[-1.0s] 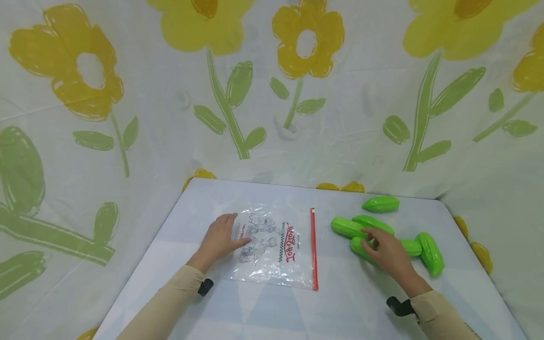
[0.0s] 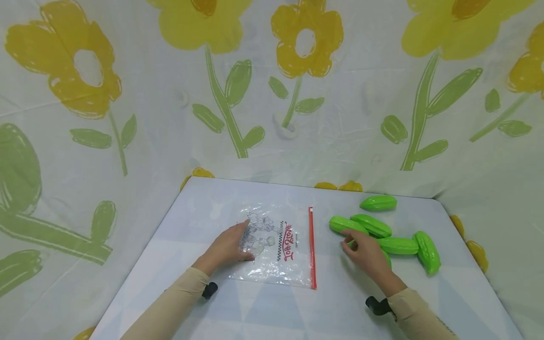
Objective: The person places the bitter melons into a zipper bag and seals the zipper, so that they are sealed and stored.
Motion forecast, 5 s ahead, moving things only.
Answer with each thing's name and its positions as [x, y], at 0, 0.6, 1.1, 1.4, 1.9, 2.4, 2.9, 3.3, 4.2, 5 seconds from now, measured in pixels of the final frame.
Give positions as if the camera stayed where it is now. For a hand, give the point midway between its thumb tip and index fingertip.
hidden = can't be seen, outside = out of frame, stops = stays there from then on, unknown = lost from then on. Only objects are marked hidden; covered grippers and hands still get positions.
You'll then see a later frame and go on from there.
clear zipper bag with red zip: [269, 246] [260, 246] [256, 247] [256, 248] [254, 249] stops
left hand: [250, 240] [242, 241] [255, 242] [269, 249] [267, 252] [275, 249] [282, 250] [282, 250] [283, 247] [293, 245]
right hand: [341, 240] [334, 242] [328, 245] [323, 246] [317, 245] [310, 245] [302, 246] [298, 248] [293, 246] [291, 242]

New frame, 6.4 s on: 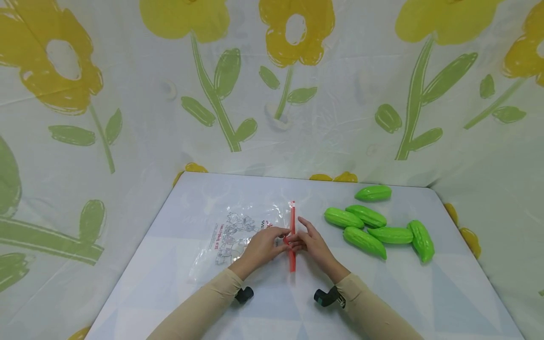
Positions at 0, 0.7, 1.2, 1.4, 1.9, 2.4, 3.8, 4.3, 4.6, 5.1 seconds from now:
right hand: [297, 225] [299, 228] [291, 234] [290, 234] [285, 236] [283, 235] [290, 229] [287, 233] stops

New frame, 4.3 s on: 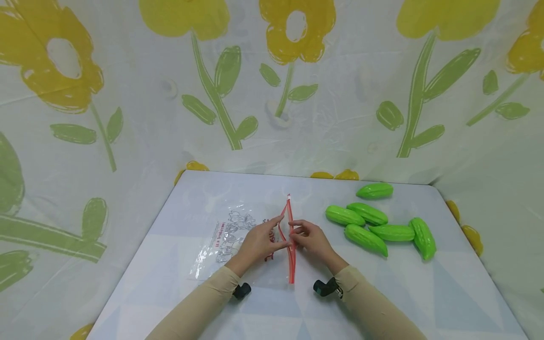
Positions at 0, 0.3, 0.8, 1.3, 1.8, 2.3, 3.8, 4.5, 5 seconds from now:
left hand: [286, 231] [287, 232] [287, 231] [282, 227] [277, 225] [281, 236] [276, 217] stops

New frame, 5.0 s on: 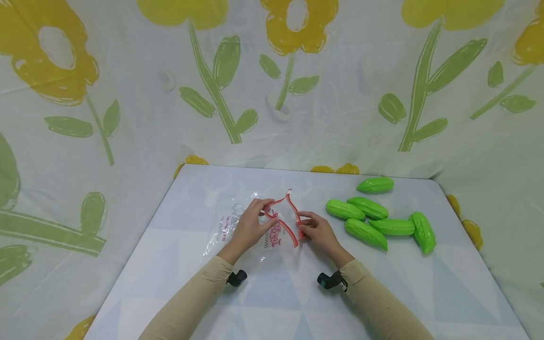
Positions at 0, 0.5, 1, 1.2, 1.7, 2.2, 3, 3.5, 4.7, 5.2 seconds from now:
right hand: [296, 221] [297, 220] [300, 220] [301, 221] [306, 223] [316, 226] [340, 226] [353, 224] [368, 229] [359, 230]

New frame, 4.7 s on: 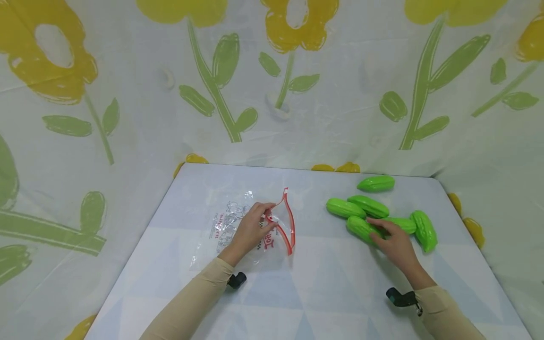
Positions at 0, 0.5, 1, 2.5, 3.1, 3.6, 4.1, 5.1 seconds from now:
green bitter melon: [366, 232] [359, 235] [349, 235] [327, 230] [314, 228] [305, 225] [300, 225] [295, 229]
right hand: [368, 228] [360, 229] [351, 232] [329, 228] [315, 227] [306, 225] [300, 224] [296, 227]

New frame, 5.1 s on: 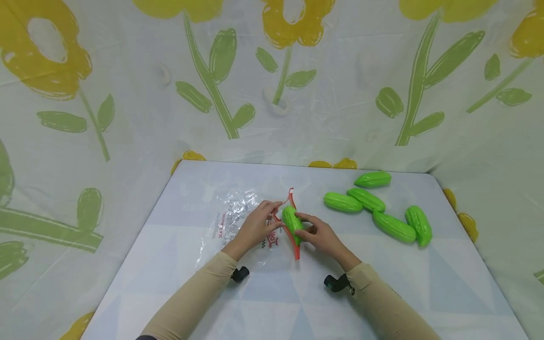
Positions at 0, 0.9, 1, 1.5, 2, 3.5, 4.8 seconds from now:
green bitter melon: [343, 202] [343, 202] [343, 202] [343, 202] [343, 202] [343, 202] [340, 217]
right hand: [293, 223] [293, 224] [294, 223] [299, 223] [308, 221] [348, 203] [339, 215]

